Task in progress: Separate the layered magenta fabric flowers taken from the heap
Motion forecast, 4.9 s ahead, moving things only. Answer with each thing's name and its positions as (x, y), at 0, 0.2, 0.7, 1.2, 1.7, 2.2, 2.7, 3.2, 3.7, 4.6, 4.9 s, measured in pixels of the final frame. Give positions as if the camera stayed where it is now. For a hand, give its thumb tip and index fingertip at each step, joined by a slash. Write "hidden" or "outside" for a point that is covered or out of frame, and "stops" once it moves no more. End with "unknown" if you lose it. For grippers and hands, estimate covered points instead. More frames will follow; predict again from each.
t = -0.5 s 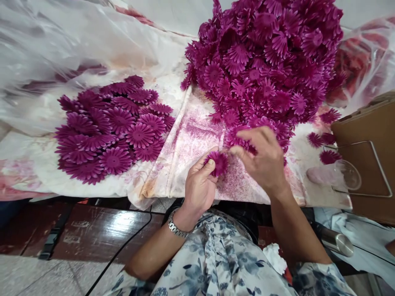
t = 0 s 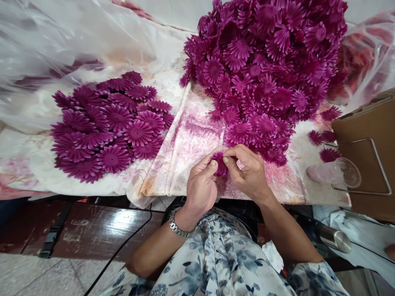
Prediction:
layered magenta fabric flower: (220, 164) (220, 164) (212, 163) (208, 168) (211, 170) (231, 119) (226, 162) (222, 164) (221, 166) (226, 165) (224, 165)
magenta fabric flower layer: hidden hidden hidden (243, 150) (230, 162) (269, 119) hidden hidden hidden hidden hidden
left hand: (221, 159)/(222, 149) (225, 161)/(223, 149) (224, 162)/(221, 152) (220, 159)/(216, 154) (223, 163)/(222, 160) (236, 119)/(238, 114) (232, 145)/(232, 138) (229, 166)/(230, 151) (224, 163)/(222, 168) (228, 164)/(224, 171) (225, 165)/(226, 163)
right hand: (228, 157)/(224, 162) (230, 156)/(226, 160) (221, 166)/(218, 162) (240, 151)/(239, 157) (225, 163)/(241, 176) (277, 105)/(281, 122) (227, 163)/(228, 158) (227, 164)/(223, 164) (247, 153)/(242, 151) (234, 164)/(230, 165) (232, 166)/(233, 163)

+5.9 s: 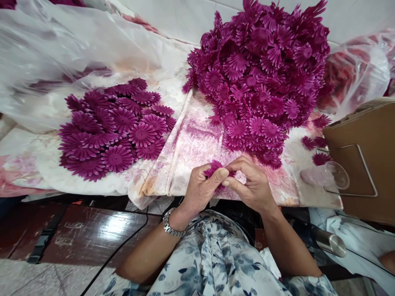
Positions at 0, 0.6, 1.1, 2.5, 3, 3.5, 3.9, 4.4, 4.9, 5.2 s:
layered magenta fabric flower: (217, 173) (216, 171) (220, 182) (217, 183) (219, 177) (218, 180) (222, 177) (219, 178) stops
left hand: (228, 168)/(223, 182) (222, 166)/(218, 169) (230, 175)/(218, 186) (222, 168)/(215, 188) (227, 176)/(221, 182) (224, 172)/(212, 188) (226, 178)/(224, 185) (227, 180)/(221, 187) (222, 178)/(217, 188) (222, 182)/(220, 189)
right hand: (224, 179)/(226, 175) (281, 128)/(295, 112) (236, 163)/(239, 172) (224, 177)/(226, 178) (263, 132)/(267, 120) (219, 182)/(223, 179) (230, 171)/(227, 173) (227, 173)/(228, 179) (235, 170)/(228, 179) (228, 175)/(230, 181)

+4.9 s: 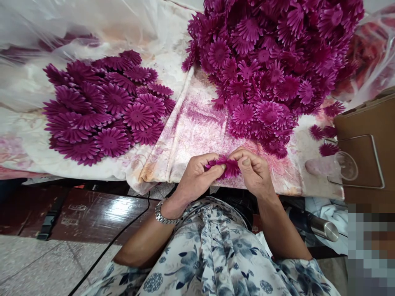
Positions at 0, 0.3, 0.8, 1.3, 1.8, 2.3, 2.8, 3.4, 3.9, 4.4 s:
layered magenta fabric flower: (225, 168) (222, 168) (218, 163) (217, 160) (222, 157) (230, 160) (225, 160) (216, 166) (220, 168) (200, 152)
left hand: (225, 166)/(219, 176) (225, 170)/(223, 177) (219, 165)/(217, 167) (222, 160)/(216, 165) (223, 158)/(219, 159) (228, 162)/(229, 160) (232, 163)/(229, 164) (227, 163)/(213, 177) (221, 161)/(213, 176) (201, 147)/(195, 160)
right hand: (240, 157)/(231, 168) (232, 163)/(233, 169) (303, 107)/(309, 95) (280, 133)/(273, 134) (283, 130)/(279, 125) (238, 157)/(237, 160) (235, 162)/(234, 163) (225, 169)/(224, 162) (227, 168)/(225, 169) (258, 158)/(260, 159)

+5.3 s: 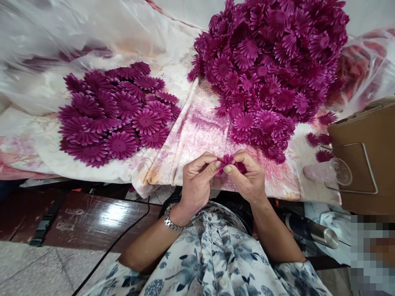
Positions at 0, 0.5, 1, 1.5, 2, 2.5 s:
layered magenta fabric flower: (222, 164) (208, 159) (214, 165) (218, 166) (215, 168) (213, 170)
magenta fabric flower layer: (238, 167) (243, 156) (234, 162) (236, 167) (235, 168) (246, 169)
left hand: (225, 162)/(224, 166) (208, 157)/(205, 159) (212, 160)/(221, 160) (221, 164)/(226, 161) (226, 169)/(222, 175) (217, 162)/(211, 174)
right hand: (224, 166)/(229, 169) (246, 156)/(245, 163) (234, 163)/(238, 167) (226, 167)/(230, 169) (225, 170)/(230, 172) (233, 167)/(234, 170)

